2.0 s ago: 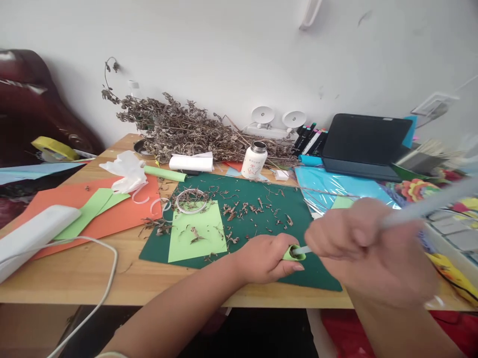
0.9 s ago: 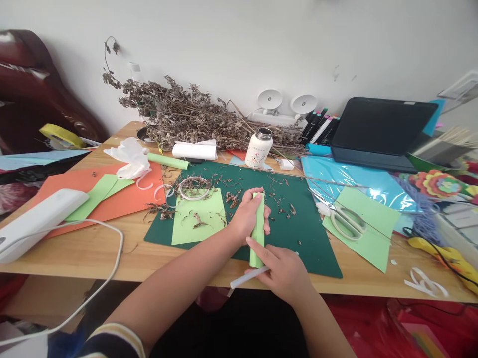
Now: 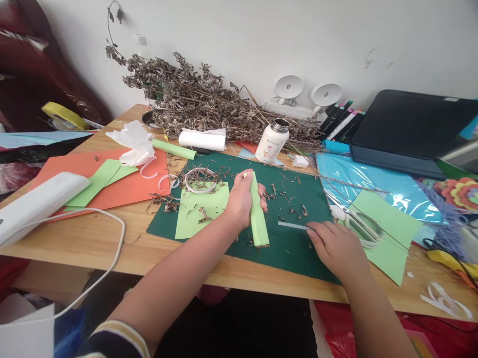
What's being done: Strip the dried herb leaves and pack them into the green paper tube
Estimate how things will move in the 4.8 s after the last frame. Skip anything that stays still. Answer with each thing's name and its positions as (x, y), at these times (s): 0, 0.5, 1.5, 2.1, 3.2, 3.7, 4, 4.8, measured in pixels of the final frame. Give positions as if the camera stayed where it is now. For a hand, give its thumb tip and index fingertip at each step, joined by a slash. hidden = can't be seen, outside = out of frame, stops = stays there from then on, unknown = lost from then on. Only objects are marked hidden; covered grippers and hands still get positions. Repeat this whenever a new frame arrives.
left hand: (250, 174)/(253, 173) (262, 180)/(263, 172) (260, 184)/(261, 177) (254, 181)/(255, 177) (252, 182)/(253, 182) stops
right hand: (310, 230)/(308, 226) (261, 256)/(252, 237) (260, 249)/(253, 238) (264, 247)/(253, 236) (266, 243)/(255, 234) (270, 247)/(253, 234) (264, 246)/(253, 234) (258, 247)/(253, 232)

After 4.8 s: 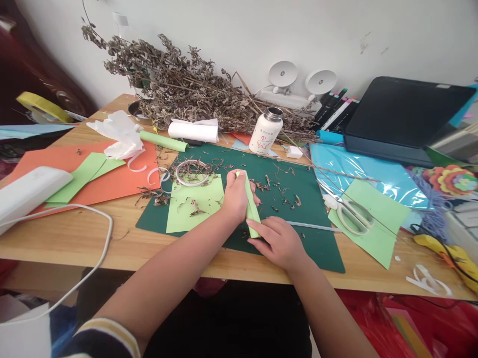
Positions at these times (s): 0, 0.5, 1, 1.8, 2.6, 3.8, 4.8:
right hand: (251, 238)/(246, 223) (252, 238)/(245, 228) (256, 241)/(245, 224) (249, 242)/(245, 224) (253, 240)/(245, 226) (257, 235)/(244, 221) (266, 245)/(251, 233)

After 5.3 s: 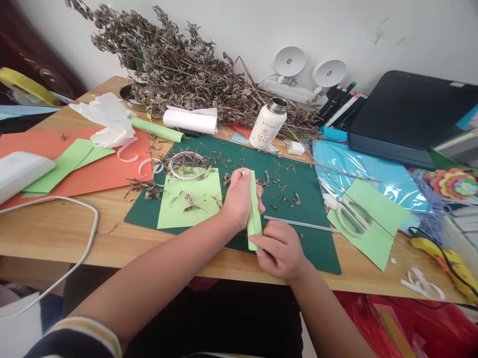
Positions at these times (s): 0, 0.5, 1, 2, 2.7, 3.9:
green paper tube: (254, 210) (253, 208) (251, 205) (248, 202) (289, 251) (284, 239)
long translucent glue stick: (302, 224) (302, 224) (302, 224) (302, 224) (322, 212) hidden
left hand: (248, 171)/(251, 175) (244, 171)/(247, 175) (240, 168)/(243, 172) (231, 166)/(234, 170) (302, 269)/(300, 257) (300, 249)/(291, 238)
right hand: (261, 246)/(250, 241) (262, 242)/(249, 238) (267, 242)/(251, 230) (261, 235)/(247, 226) (318, 208)/(312, 208) unknown

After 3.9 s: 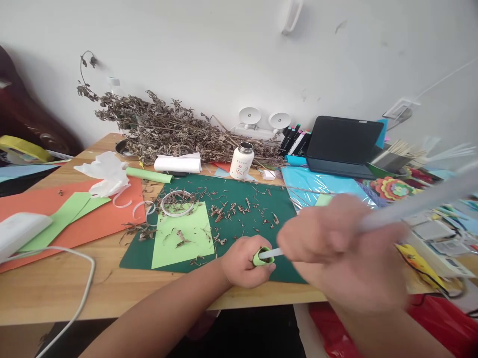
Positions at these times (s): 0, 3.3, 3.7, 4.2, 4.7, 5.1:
green paper tube: (262, 258) (268, 268) (249, 232) (192, 192) (177, 196) (206, 197)
long translucent glue stick: (366, 222) hidden (279, 197) (271, 201) stops
left hand: (274, 263)/(268, 256) (282, 273)/(279, 263) (263, 237)/(260, 228) (176, 177)/(182, 178) (163, 174)/(167, 176) (219, 201)/(213, 197)

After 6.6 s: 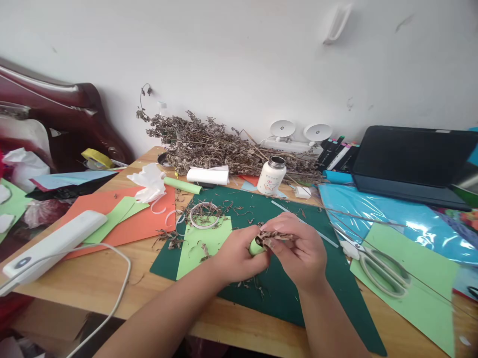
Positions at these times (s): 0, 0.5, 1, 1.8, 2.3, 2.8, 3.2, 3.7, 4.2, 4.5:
green paper tube: (256, 245) (253, 240) (253, 236) (256, 234) (250, 224) (266, 254) (256, 241) (255, 236) (256, 239) (256, 240)
dried herb sprig: (270, 237) (265, 238) (264, 235) (290, 221) (272, 227) (284, 250) (266, 243) (261, 230) hidden hidden
left hand: (264, 251)/(260, 249) (261, 244)/(254, 245) (254, 240)/(254, 241) (258, 236)/(254, 235) (253, 227)/(246, 227) (266, 257)/(263, 252) (260, 244)/(258, 244) (268, 243)/(256, 242) (261, 245)/(259, 243) (261, 246)/(260, 243)
right hand: (270, 238)/(272, 234) (269, 240)/(257, 239) (263, 233)/(261, 234) (293, 215)/(303, 215) (269, 217)/(270, 221) (293, 238)/(298, 240) (268, 237)/(271, 239) (278, 248)/(260, 237) (262, 231)/(263, 230) (264, 235)/(259, 239)

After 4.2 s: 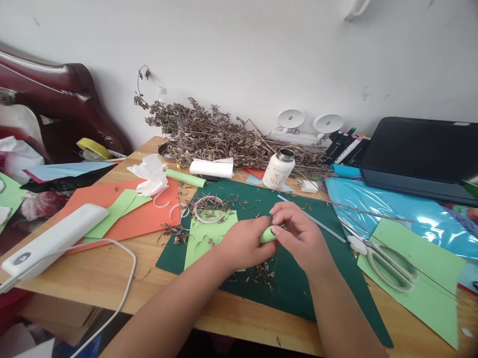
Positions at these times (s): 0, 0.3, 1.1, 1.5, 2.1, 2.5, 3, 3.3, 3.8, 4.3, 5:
green paper tube: (267, 235) (267, 236) (268, 235) (265, 227) (247, 211) (251, 215) (256, 227) (257, 229) (259, 229) (260, 233) (263, 239)
pinch of dried herb leaves: (261, 272) (261, 272) (261, 272) (261, 272) (266, 266) (267, 240) (257, 222) (257, 225) hidden hidden hidden
left hand: (273, 241)/(270, 239) (273, 243)/(271, 239) (278, 244)/(269, 241) (276, 234)/(267, 234) (256, 213)/(249, 215) (261, 218)/(254, 219) (266, 232)/(261, 231) (265, 234)/(258, 233) (265, 232)/(263, 230) (271, 239)/(262, 238) (267, 242)/(266, 242)
right hand: (275, 227)/(276, 227) (279, 233)/(273, 236) (284, 242)/(271, 238) (337, 222)/(321, 221) (267, 264)/(267, 255) (271, 242)/(268, 243) (263, 214)/(261, 215) (267, 226)/(260, 232) (264, 219)/(263, 215) (271, 239)/(263, 241) (275, 251)/(266, 243)

